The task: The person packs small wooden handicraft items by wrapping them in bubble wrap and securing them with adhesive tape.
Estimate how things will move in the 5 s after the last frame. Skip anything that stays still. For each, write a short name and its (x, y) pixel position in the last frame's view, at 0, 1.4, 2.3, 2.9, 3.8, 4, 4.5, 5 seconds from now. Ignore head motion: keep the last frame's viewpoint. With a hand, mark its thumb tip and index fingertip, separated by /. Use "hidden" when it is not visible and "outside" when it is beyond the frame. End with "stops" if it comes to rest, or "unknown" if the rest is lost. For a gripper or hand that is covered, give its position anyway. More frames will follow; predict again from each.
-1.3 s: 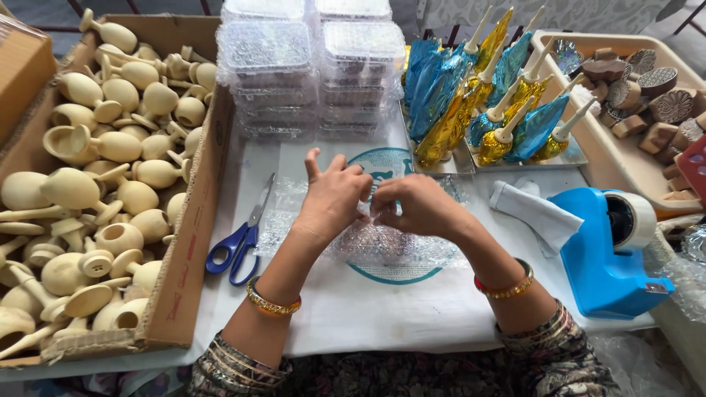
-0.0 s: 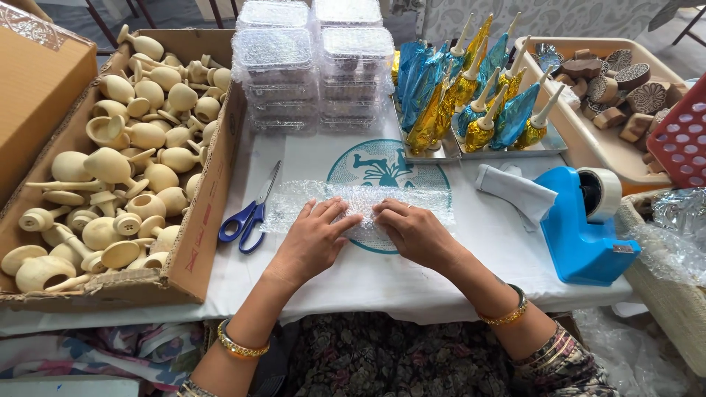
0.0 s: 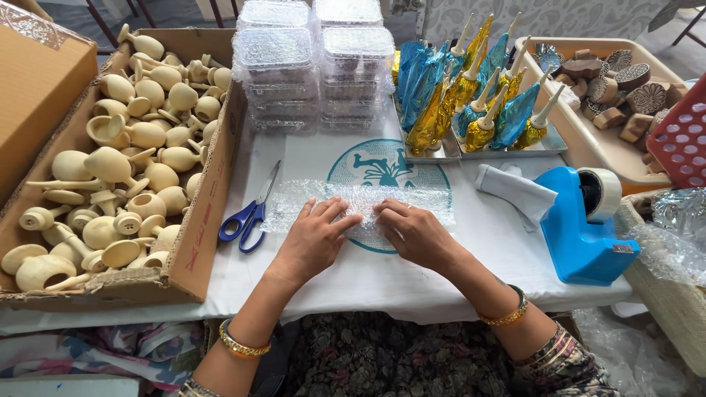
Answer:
bubble-wrapped wooden item: (361, 210) (359, 211) (354, 210) (346, 209) stops
left hand: (345, 236)/(360, 217) (397, 246)/(403, 203) (398, 258)/(398, 220) (390, 243)/(385, 215) (382, 233)/(385, 210) (385, 235)/(387, 211) (380, 235)/(383, 209) (375, 234)/(381, 210)
right hand: (380, 230)/(377, 219) (414, 223)/(419, 178) (403, 197)/(396, 183) (414, 198)/(406, 184) (385, 202)/(382, 183) (387, 191)/(388, 188) (388, 206)/(389, 204) (386, 222)/(376, 200)

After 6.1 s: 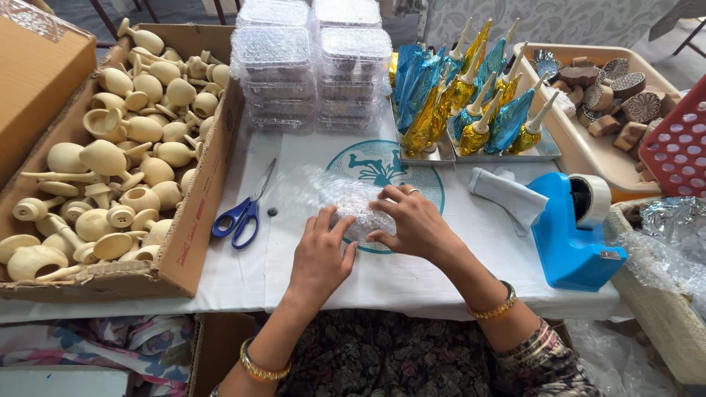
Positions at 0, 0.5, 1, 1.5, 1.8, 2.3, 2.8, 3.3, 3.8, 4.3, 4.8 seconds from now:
bubble-wrapped wooden item: (351, 205) (360, 197) (363, 194) (361, 193) (359, 192) (365, 195) (360, 190) (360, 193) (362, 197) (367, 200) (371, 200)
left hand: (354, 244)/(352, 216) (375, 217)/(359, 215) (370, 211)/(364, 201) (369, 216)/(368, 203) (365, 230)/(368, 202) (396, 248)/(388, 212) (394, 250)/(386, 210) (375, 239)/(379, 222) (323, 201)/(308, 186) (346, 164)/(318, 149) (340, 169)/(315, 144)
right hand: (365, 242)/(372, 207) (389, 202)/(383, 195) (385, 204)/(381, 200) (392, 216)/(371, 199) (392, 214)/(370, 198) (407, 198)/(394, 174) (402, 223)/(378, 195) (378, 232)/(365, 203) (385, 217)/(386, 184) (365, 193)/(377, 155) (360, 169)/(359, 154)

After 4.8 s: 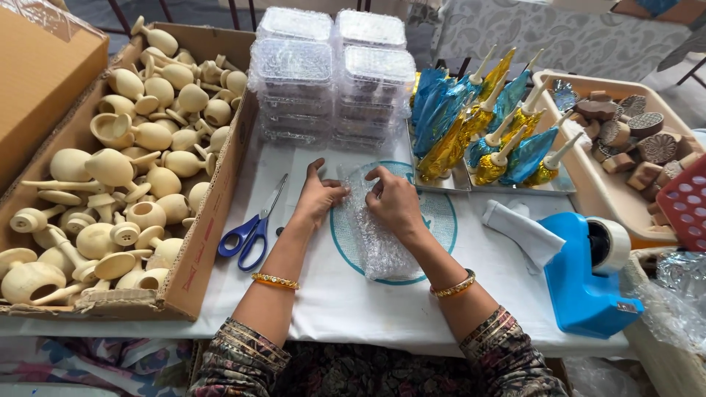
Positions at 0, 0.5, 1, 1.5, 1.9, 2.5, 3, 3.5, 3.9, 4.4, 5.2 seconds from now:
bubble-wrapped wooden item: (377, 226) (376, 227) (378, 230) (377, 230) (380, 231) (380, 227) (388, 239) stops
left hand: (347, 191)/(323, 162) (360, 187)/(341, 155) (356, 171)/(344, 157) (355, 184)/(340, 155) (360, 178)/(348, 156) (375, 181)/(378, 158) (366, 221)/(395, 194) (395, 259)/(388, 200) (393, 260)/(389, 199) (394, 263)/(385, 189) (394, 265)/(387, 190)
right hand: (370, 195)/(369, 179) (374, 182)/(375, 170) (367, 191)/(360, 175) (379, 193)/(365, 183) (366, 200)/(358, 195) (399, 185)/(395, 179) (411, 178)/(412, 165) (415, 179)/(404, 173) (396, 242)/(398, 227) (395, 226)/(398, 221) (413, 211)/(418, 212)

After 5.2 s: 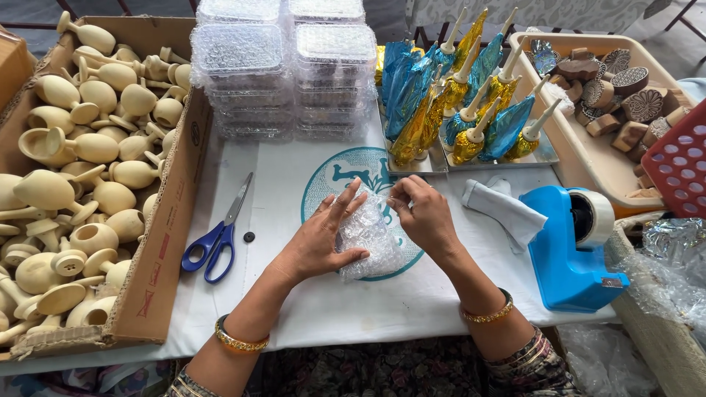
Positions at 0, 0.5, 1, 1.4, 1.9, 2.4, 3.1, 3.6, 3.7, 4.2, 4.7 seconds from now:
left hand: (373, 259)/(357, 181) (372, 256)/(362, 185) (365, 250)/(379, 210) (365, 249)/(378, 212) (365, 250)/(380, 214) (365, 250)/(380, 216) (364, 249)/(375, 217) (367, 250)/(377, 206) (367, 251)/(374, 202) (368, 254)/(363, 190) (370, 252)/(366, 191)
right hand: (389, 200)/(394, 200) (404, 187)/(405, 181) (391, 190)/(393, 189) (390, 201)/(391, 197) (403, 185)/(401, 185) (390, 202)/(392, 187) (457, 167)/(450, 162) (391, 206)/(381, 174) (390, 202)/(374, 180) (363, 209)/(375, 202) (384, 219)/(376, 214)

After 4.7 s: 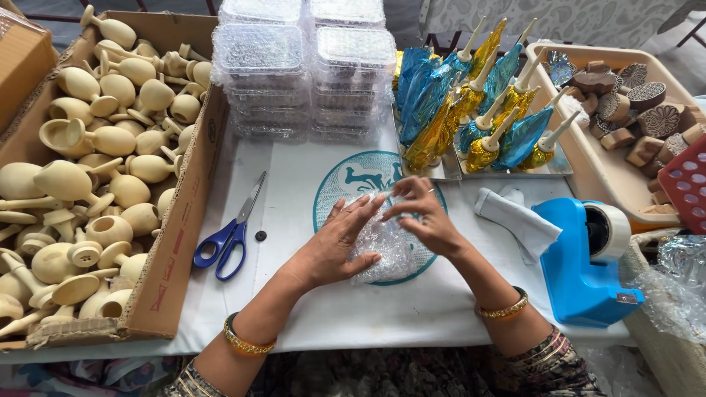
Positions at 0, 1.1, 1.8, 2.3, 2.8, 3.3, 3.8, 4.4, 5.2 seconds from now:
left hand: (383, 259)/(382, 198) (382, 253)/(377, 224) (370, 248)/(370, 218) (375, 227)/(373, 228) (372, 226)/(370, 233) (371, 225)/(369, 231) (369, 221)/(370, 225) (370, 240)/(363, 186) (367, 238)/(377, 231)
right hand: (397, 227)/(389, 222) (412, 228)/(413, 222) (386, 229)/(384, 227) (382, 239)/(382, 229) (387, 238)/(390, 219) (382, 243)/(387, 223) (388, 226)/(385, 220) (386, 224)/(390, 232) (383, 234)/(393, 239)

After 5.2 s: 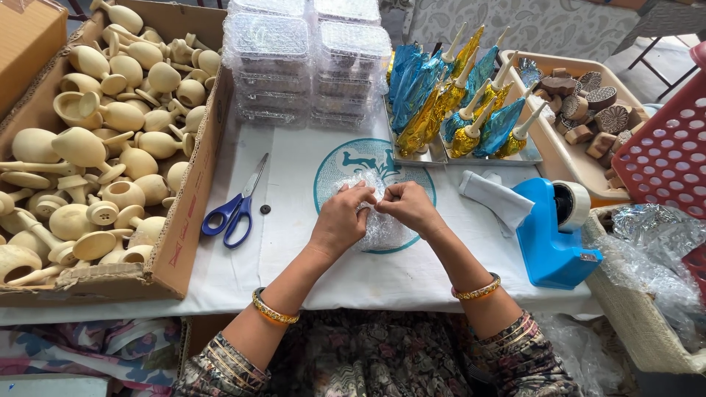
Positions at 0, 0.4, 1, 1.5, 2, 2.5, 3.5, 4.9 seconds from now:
bubble-wrapped wooden item: (371, 213) (371, 213) (371, 211) (371, 211) (370, 211) (375, 209) (371, 209) (378, 200)
left hand: (366, 206)/(374, 200) (366, 207)/(370, 209) (367, 208)/(370, 209) (367, 208)/(371, 208) (376, 213)/(373, 208) (384, 214)/(372, 209) (366, 209)/(371, 206) (379, 217)/(374, 214)
right hand: (378, 207)/(387, 211) (378, 204)/(394, 202) (382, 206)/(387, 197) (389, 215)/(391, 210) (377, 210)/(386, 201) (392, 203)/(393, 201) (392, 228)/(387, 225) (393, 227)/(392, 218)

